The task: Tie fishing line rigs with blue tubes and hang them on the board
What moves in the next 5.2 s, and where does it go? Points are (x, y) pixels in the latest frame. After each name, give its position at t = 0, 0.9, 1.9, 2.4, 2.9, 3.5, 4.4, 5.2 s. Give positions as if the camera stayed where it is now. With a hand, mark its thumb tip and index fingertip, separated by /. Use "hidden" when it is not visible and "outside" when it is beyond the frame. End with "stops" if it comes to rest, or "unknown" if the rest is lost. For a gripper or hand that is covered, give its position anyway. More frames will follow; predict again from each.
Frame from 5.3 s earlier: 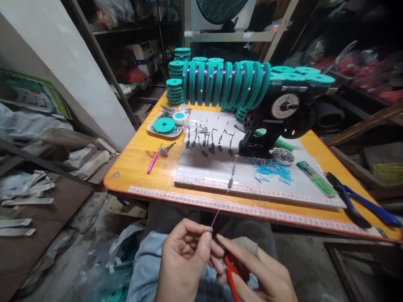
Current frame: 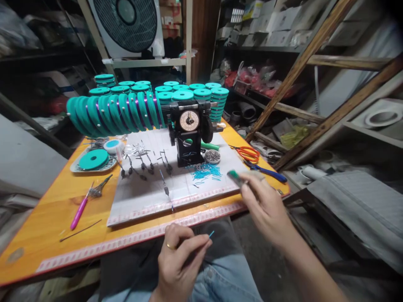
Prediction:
green lighter: (237, 179) (231, 238) (252, 203) (235, 172) stops
small blue tube: (211, 235) (220, 229) (215, 236) (163, 241) (156, 243) hidden hidden (178, 231)
fishing line rig with sinker: (166, 190) (166, 190) (163, 190) (150, 201) (142, 205) (137, 199) stops
left hand: (201, 240)/(208, 239) (206, 232)/(216, 235) (203, 238)/(210, 241) (154, 243)/(155, 241) (150, 245)/(156, 246) (160, 244)/(161, 248) (163, 245)/(159, 243) (166, 242)/(170, 243)
right hand: (241, 188)/(231, 179) (232, 216)/(231, 247) (255, 203)/(242, 203) (184, 232)/(178, 217) (162, 243)/(153, 246) (172, 244)/(159, 230) (152, 270)/(146, 275) (171, 236)/(178, 225)

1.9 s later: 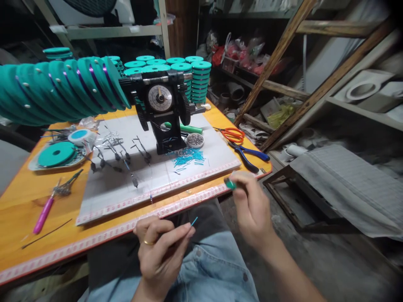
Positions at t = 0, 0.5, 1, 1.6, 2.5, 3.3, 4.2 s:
green lighter: (232, 185) (194, 160) stops
small blue tube: (194, 221) (128, 237) (119, 241) hidden hidden (147, 224) hidden
fishing line rig with sinker: (135, 181) (112, 196) (103, 202) (99, 194) stops
left hand: (182, 225)/(187, 228) (117, 241)/(122, 238) (114, 243)/(123, 243) (130, 238)/(130, 244) (131, 240)/(127, 239) (136, 237)/(138, 238) (132, 240)/(135, 243)
right hand: (233, 185)/(223, 185) (154, 224)/(144, 210) (126, 240)/(110, 247) (143, 237)/(122, 227) (116, 270)/(101, 280) (139, 231)/(148, 218) (134, 233)/(148, 215)

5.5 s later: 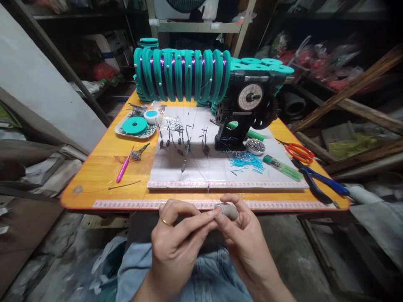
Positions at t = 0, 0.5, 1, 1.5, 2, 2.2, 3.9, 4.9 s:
fishing line rig with sinker: (183, 167) (189, 165) (191, 167) (189, 167) (191, 165) (194, 166) (197, 172) (195, 173)
left hand: (208, 222)/(214, 213) (202, 222)/(207, 215) (203, 219)/(210, 224) (206, 221)/(219, 218) (211, 208)/(218, 210) (210, 208)/(217, 210) (212, 207)/(205, 210) (211, 211)/(209, 216)
right hand: (215, 215)/(222, 199) (217, 216)/(224, 200) (214, 218)/(222, 202) (213, 221)/(222, 196) (201, 21)/(199, 50) (171, 34)/(192, 65) (258, 157)/(251, 158) (216, 214)/(211, 217)

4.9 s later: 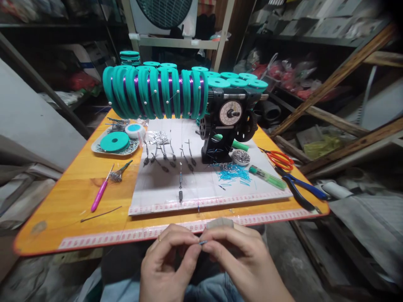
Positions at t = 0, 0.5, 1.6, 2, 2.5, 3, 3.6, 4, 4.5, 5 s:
small blue tube: (202, 243) (206, 247) hidden hidden hidden hidden hidden hidden (193, 231) (190, 242)
fishing line rig with sinker: (181, 195) (182, 196) (157, 185) (163, 185) (165, 185) (162, 185) (159, 187) (160, 187) (184, 201) (184, 202)
left hand: (199, 241)/(198, 247) (200, 245)/(198, 250) (168, 207)/(172, 207) (174, 211)/(178, 207) (175, 211)/(179, 208) (174, 211)/(179, 207) (168, 211)/(174, 210) (167, 210)/(175, 209) (177, 228)/(187, 231) (187, 239)/(185, 231)
right hand: (205, 243)/(200, 246) (212, 244)/(213, 248) (190, 218)/(185, 201) (223, 219)/(217, 198) (224, 222)/(218, 201) (224, 222)/(219, 200) (223, 222)/(219, 201) (223, 224)/(219, 201) (205, 234)/(198, 227) (198, 247)/(192, 248)

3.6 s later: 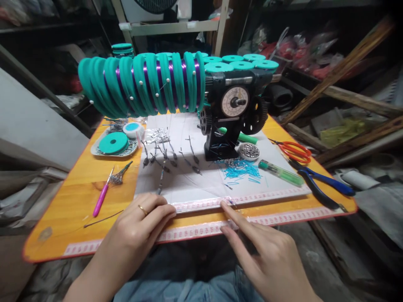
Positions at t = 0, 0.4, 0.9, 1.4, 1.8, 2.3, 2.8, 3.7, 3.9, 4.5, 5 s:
small blue tube: hidden hidden (196, 241) (194, 252) (191, 249) (182, 250) (182, 252) (183, 260) (183, 269) (197, 267) (196, 261)
fishing line rig with sinker: (159, 190) (159, 190) (185, 206) (185, 206) (194, 203) (188, 206) (179, 210) (180, 212) (184, 219) (183, 217) (179, 218)
left hand: (169, 216)/(176, 215) (168, 215)/(176, 215) (179, 237)/(189, 242) (191, 248)/(187, 239) (182, 250)/(180, 243) (177, 252)/(174, 252) (185, 254)/(186, 246) (189, 270)/(184, 281) (188, 275)/(182, 292) (204, 279)/(196, 290) (195, 267)/(192, 283)
right hand: (230, 228)/(225, 203) (230, 229)/(224, 203) (209, 244)/(201, 237) (203, 258)/(195, 260) (200, 254)/(194, 255) (195, 246)/(178, 235) (194, 249)/(182, 255) (253, 233)/(250, 229) (253, 301)/outside (265, 285)/(256, 275) (218, 253)/(194, 249)

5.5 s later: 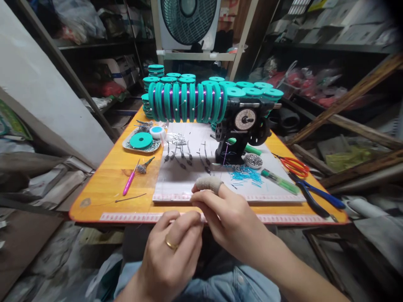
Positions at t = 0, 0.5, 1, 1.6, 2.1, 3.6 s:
small blue tube: (208, 227) (208, 227) hidden hidden (229, 242) (237, 242)
fishing line rig with sinker: (205, 198) (213, 199) (211, 198) (208, 198) (229, 199) (218, 201)
left hand: (192, 231)/(208, 232) (209, 231)/(207, 241) (202, 235)/(214, 239) (215, 235)/(214, 243) (231, 240)/(230, 243) (241, 245)/(237, 252)
right hand: (204, 205)/(192, 205) (218, 238)/(214, 236) (215, 218)/(205, 225) (216, 241)/(215, 240) (246, 249)/(232, 240) (260, 255)/(251, 257)

